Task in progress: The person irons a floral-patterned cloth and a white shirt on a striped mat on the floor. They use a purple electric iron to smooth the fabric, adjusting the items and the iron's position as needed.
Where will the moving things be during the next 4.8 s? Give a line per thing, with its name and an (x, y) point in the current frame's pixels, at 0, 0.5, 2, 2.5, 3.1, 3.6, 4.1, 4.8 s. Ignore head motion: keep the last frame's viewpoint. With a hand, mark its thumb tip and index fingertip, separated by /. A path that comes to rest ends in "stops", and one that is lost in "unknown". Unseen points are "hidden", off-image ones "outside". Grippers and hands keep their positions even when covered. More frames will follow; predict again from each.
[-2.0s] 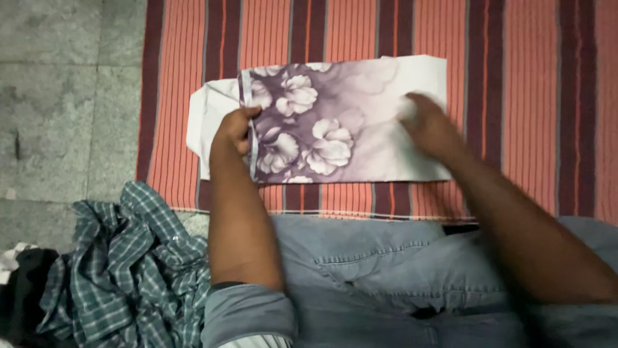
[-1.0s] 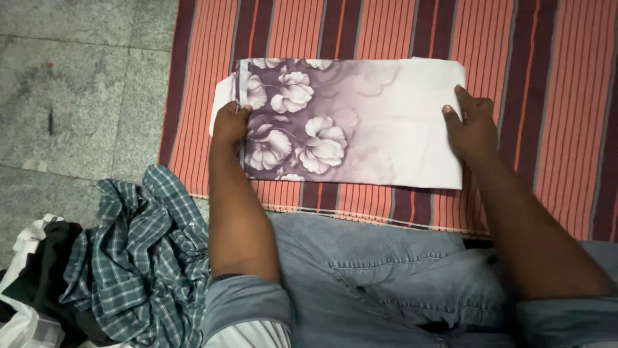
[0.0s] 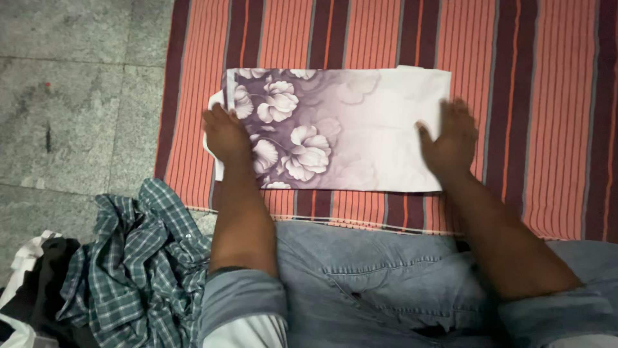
white shirt with purple floral print: (330, 130) (328, 133) (434, 139) (435, 125) (404, 118) (408, 117) (405, 124) (402, 137)
left hand: (234, 113)/(221, 110) (433, 129)/(441, 100) (398, 127)/(390, 103) (360, 92)/(379, 107) (362, 106)/(352, 115) (365, 110)/(345, 114) (371, 136)/(356, 129) (363, 134)/(350, 109)
right hand: (418, 124)/(444, 102) (443, 120)/(459, 120) (542, 120)/(562, 114) (390, 106)/(408, 93) (413, 120)/(432, 90) (415, 120)/(437, 90) (438, 114)/(458, 89) (481, 83)/(469, 87)

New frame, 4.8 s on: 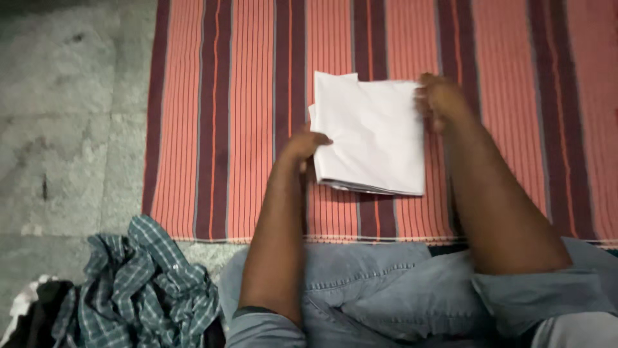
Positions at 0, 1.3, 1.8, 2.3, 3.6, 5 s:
white shirt with purple floral print: (369, 135) (358, 116) (359, 116) (360, 113) (371, 129) (422, 123)
left hand: (330, 138)/(316, 118) (320, 149)/(314, 157) (327, 158)/(319, 166) (326, 148)/(323, 151) (351, 113)/(343, 95) (404, 157)/(390, 135)
right hand: (426, 73)/(419, 80) (404, 123)/(411, 126) (410, 124)/(419, 125) (406, 129)/(415, 129) (427, 130)/(432, 128) (549, 199)/(554, 186)

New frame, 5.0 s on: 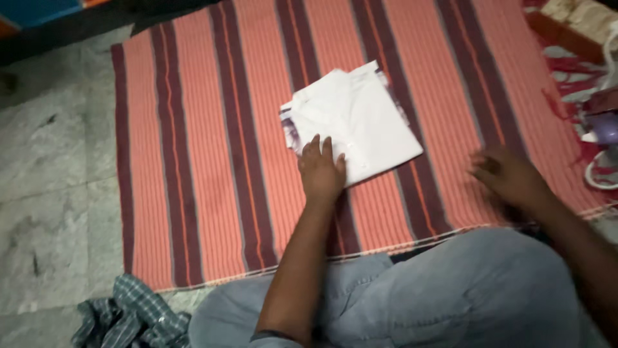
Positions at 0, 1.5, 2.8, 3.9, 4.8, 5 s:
white shirt with purple floral print: (352, 124) (297, 126) stops
purple electric iron: (603, 121) (345, 140) (343, 111) (369, 137) (349, 142) (340, 128)
left hand: (342, 157)/(325, 139) (286, 148)/(281, 153) (284, 134)/(283, 138) (286, 124)/(290, 108) (296, 102)/(300, 102) (300, 102)/(299, 99)
right hand: (476, 171)/(479, 158) (343, 124)/(357, 120) (339, 89)/(356, 83) (361, 121)/(381, 117) (348, 137)/(360, 125) (346, 127)/(355, 102)

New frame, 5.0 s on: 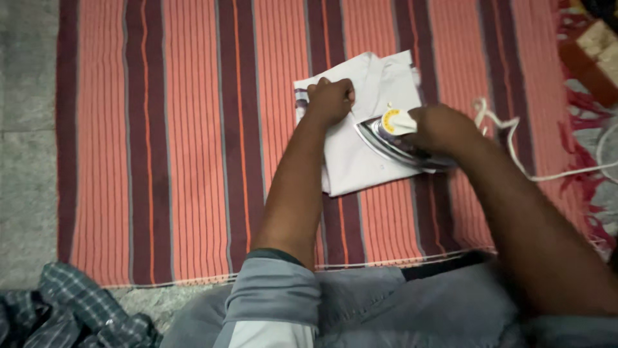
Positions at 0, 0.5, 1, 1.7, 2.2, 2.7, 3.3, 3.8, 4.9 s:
purple electric iron: (402, 141) (403, 140) (391, 140) (346, 162) (334, 135) (327, 134) (332, 136) (342, 203) (433, 155)
left hand: (351, 103)/(351, 100) (352, 99)/(352, 96) (334, 136)/(314, 117) (322, 170)/(317, 170) (321, 172)/(320, 172) (321, 171)/(318, 167) (283, 139)/(275, 137) (290, 164)/(285, 163) (390, 191)/(377, 158)
right hand: (402, 141)/(414, 117) (398, 140)/(417, 125) (386, 132)/(402, 124) (336, 140)/(355, 144) (327, 113)/(350, 115) (321, 113)/(342, 114) (320, 109)/(341, 107) (330, 186)/(349, 178) (419, 135)/(447, 141)

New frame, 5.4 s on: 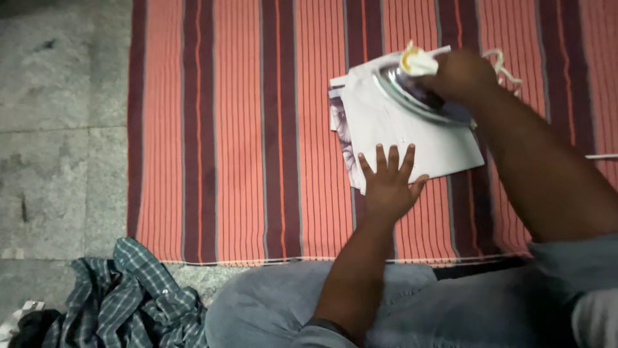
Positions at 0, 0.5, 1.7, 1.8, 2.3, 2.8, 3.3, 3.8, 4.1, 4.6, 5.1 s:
white shirt with purple floral print: (406, 121) (406, 121) (406, 121) (406, 121) (399, 129) (409, 177) (480, 221) outside outside outside outside
purple electric iron: (421, 91) (452, 82) (544, 107) stops
left hand: (426, 178)/(409, 146) (426, 186)/(407, 149) (398, 180)/(403, 159) (398, 179)/(402, 159) (429, 192)/(424, 189) (397, 172)/(416, 165) (470, 193)/(496, 191) outside outside outside outside/(583, 212)
right hand: (412, 90)/(434, 78) (449, 57)/(473, 60) (509, 106)/(513, 98) (512, 110)/(517, 105) (413, 146)/(406, 156) (424, 183)/(423, 170) (576, 319)/(558, 266) outside outside outside outside

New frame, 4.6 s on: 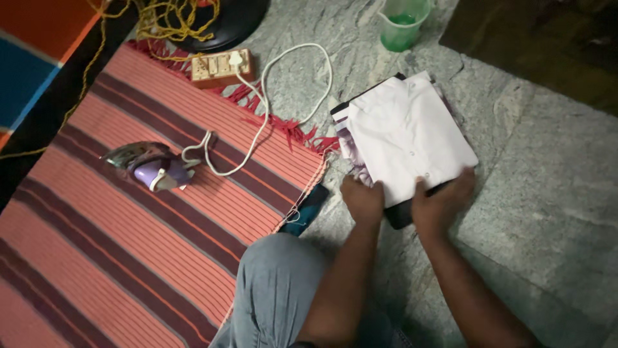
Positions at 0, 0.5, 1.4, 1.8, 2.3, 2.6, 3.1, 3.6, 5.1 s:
white shirt with purple floral print: (408, 140) (355, 162) hidden hidden hidden hidden hidden hidden hidden
plain white garment: hidden hidden outside outside outside outside (70, 287) (85, 264) (84, 320)
left hand: (377, 184)/(355, 178) (244, 199)/(225, 195) outside outside outside outside outside (139, 287)/(127, 286) outside/(30, 346)
right hand: (420, 180)/(466, 170) (261, 195)/(262, 160) outside outside outside outside (194, 247)/(194, 232) (172, 284)/(161, 252) (141, 241)/(142, 239)

